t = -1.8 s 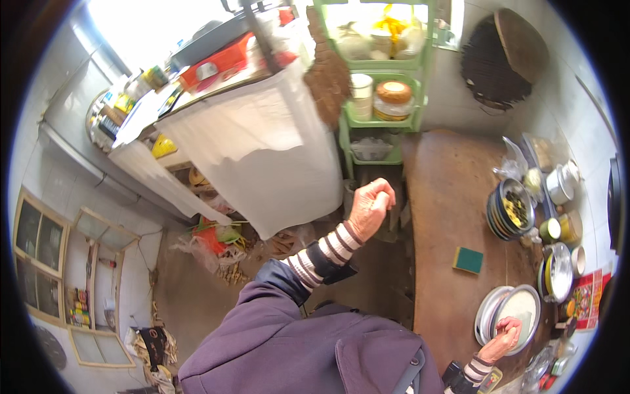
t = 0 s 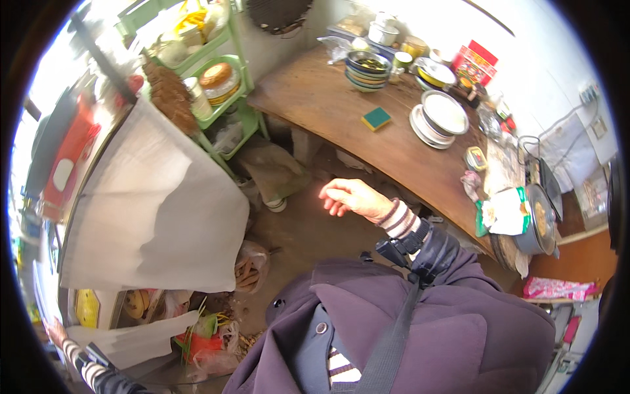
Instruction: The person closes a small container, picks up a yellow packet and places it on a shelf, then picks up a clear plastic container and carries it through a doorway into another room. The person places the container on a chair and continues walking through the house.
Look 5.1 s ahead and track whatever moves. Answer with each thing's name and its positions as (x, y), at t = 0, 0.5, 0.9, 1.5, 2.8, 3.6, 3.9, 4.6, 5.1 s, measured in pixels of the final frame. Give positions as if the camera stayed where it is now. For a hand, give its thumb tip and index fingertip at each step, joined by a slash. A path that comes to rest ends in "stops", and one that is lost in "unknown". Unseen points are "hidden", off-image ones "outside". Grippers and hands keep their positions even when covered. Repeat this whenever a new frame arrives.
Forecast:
clear plastic container: (46, 294) (47, 318) (53, 330) (56, 318) (502, 135) (570, 296) (574, 336) (579, 329) (586, 312)
left hand: (50, 309)/(43, 314) (54, 311)/(51, 316) (59, 329)/(60, 333) (104, 357)/(105, 356) (376, 219)/(380, 211) (461, 284)/(475, 285) (494, 318)/(501, 318) (531, 323)/(535, 325) (548, 306)/(551, 306)
right hand: (328, 193)/(323, 199) (327, 197)/(323, 202) (325, 197)/(321, 204) (324, 196)/(319, 203) (435, 213)/(425, 219) (492, 306)/(490, 296) (507, 332)/(503, 329) (524, 346)/(519, 348) (537, 334)/(534, 336)

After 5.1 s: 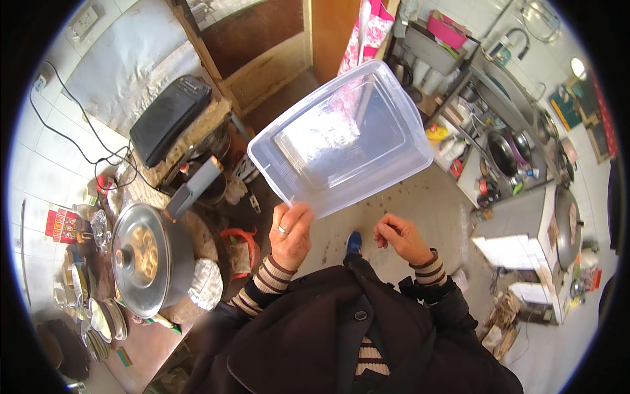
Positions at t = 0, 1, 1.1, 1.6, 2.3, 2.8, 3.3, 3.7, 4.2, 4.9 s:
clear plastic container: (341, 140) (282, 5) (281, 6) (265, 43) (261, 63) (251, 69) (223, 67) (209, 69) (196, 61) (189, 60)
wood-framed screen door: (254, 37) (254, 37) (254, 37) (254, 37) (254, 37) (215, 8) outside outside outside outside
orange-brown wooden door: (337, 34) outside outside (401, 28) (401, 28) (401, 28) (401, 28) hidden hidden hidden
pink floral apron: (364, 41) (369, 64) (370, 64) (378, 58) hidden hidden hidden hidden hidden hidden
left hand: (308, 215)/(311, 210) (280, 42)/(281, 36) (279, 41)/(279, 34) (267, 58)/(266, 58) (258, 69)/(257, 70) (246, 71)/(245, 73) (225, 68)/(225, 70) (212, 68)/(212, 69) (199, 63)/(198, 64) (190, 61)/(189, 62)
right hand: (382, 225)/(381, 235) (370, 73)/(376, 67) (372, 76)/(378, 72) (339, 78)/(341, 78) (251, 28)/(253, 26) (243, 35)/(243, 33) (238, 33)/(239, 30) (233, 29)/(234, 29) (218, 31)/(216, 28) (245, 26)/(249, 25)

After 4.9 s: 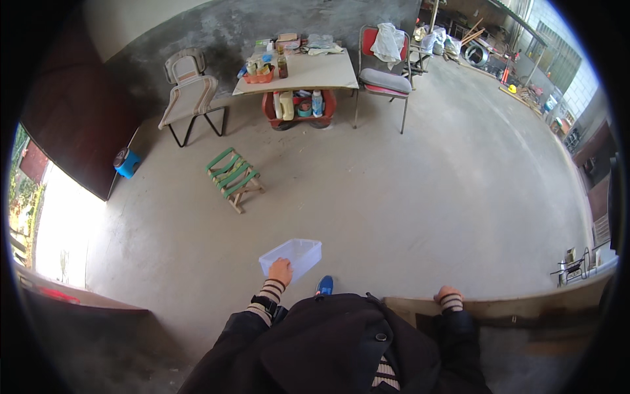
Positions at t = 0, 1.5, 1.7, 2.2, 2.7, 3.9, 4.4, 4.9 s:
clear plastic container: (292, 258) (420, 90) (425, 90) (442, 86) (439, 88) (377, 58) (380, 51) (380, 46)
left hand: (292, 270)/(289, 268) (399, 89)/(404, 86) (406, 86)/(410, 83) (427, 79)/(435, 75) (430, 70)/(419, 72) (377, 56)/(367, 60) (390, 53)/(379, 53) (389, 48)/(378, 48)
right hand: (436, 296)/(443, 294) (438, 105)/(433, 110) (441, 106)/(437, 110) (455, 104)/(451, 107) (455, 94)/(451, 98) (389, 55)/(387, 56) (380, 50)/(377, 52) (381, 60)/(377, 61)

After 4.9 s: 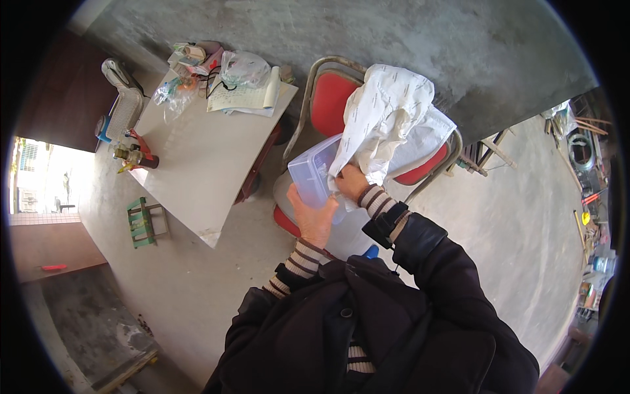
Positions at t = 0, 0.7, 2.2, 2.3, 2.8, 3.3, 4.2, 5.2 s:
clear plastic container: (316, 171) (318, 169) (468, 319) (474, 338) (499, 362) (510, 358) (526, 321) (561, 352)
white cloth: (391, 118) (396, 115) (388, 141) (388, 141) (388, 141) hidden hidden hidden
left hand: (334, 196)/(302, 180) (335, 198)/(305, 178) (457, 317)/(461, 294) (472, 332)/(476, 312) (509, 347)/(505, 340) (521, 345)/(518, 340) (524, 323)/(532, 313) (559, 348)/(565, 347)
right hand: (336, 177)/(331, 170) (333, 156)/(339, 150) (448, 354)/(445, 350) (439, 372)/(437, 368) (442, 388)/(440, 384) outside (499, 391)/(497, 390) (532, 374)/(531, 373)

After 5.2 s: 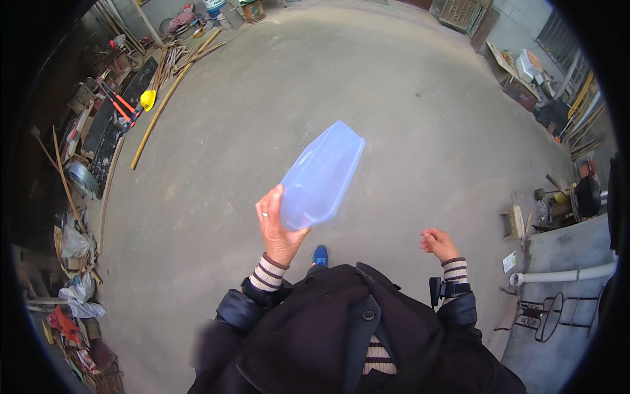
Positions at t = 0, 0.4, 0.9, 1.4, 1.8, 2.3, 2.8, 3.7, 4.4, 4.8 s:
clear plastic container: (321, 176) (324, 122) (338, 36) outside outside outside outside outside outside outside
left hand: (303, 218)/(283, 190) (307, 125)/(291, 120) (322, 36)/(310, 34) (343, 1)/(340, 1) outside outside outside outside outside outside
right hand: (425, 233)/(421, 235) (421, 157)/(417, 160) (403, 41)/(400, 44) outside outside outside outside outside outside outside

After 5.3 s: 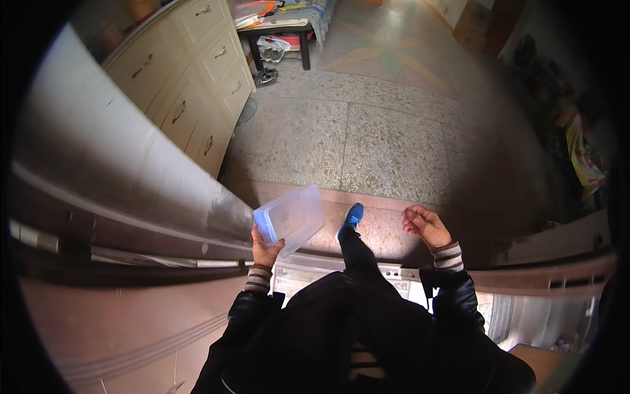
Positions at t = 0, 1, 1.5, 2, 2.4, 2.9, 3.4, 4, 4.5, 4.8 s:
clear plastic container: (290, 220) (292, 114) (339, 55) (327, 53) (390, 11) (349, 26) outside (372, 4) outside outside
left hand: (282, 240)/(256, 223) (291, 112)/(275, 114) (337, 55)/(322, 52) (335, 52)/(320, 53) (382, 11)/(376, 9) (356, 26)/(345, 26) outside (376, 4)/(369, 5) outside outside
right hand: (411, 212)/(404, 217) (425, 84)/(423, 87) (424, 44)/(423, 46) (415, 8)/(414, 9) (419, 2)/(419, 4) outside outside outside stops

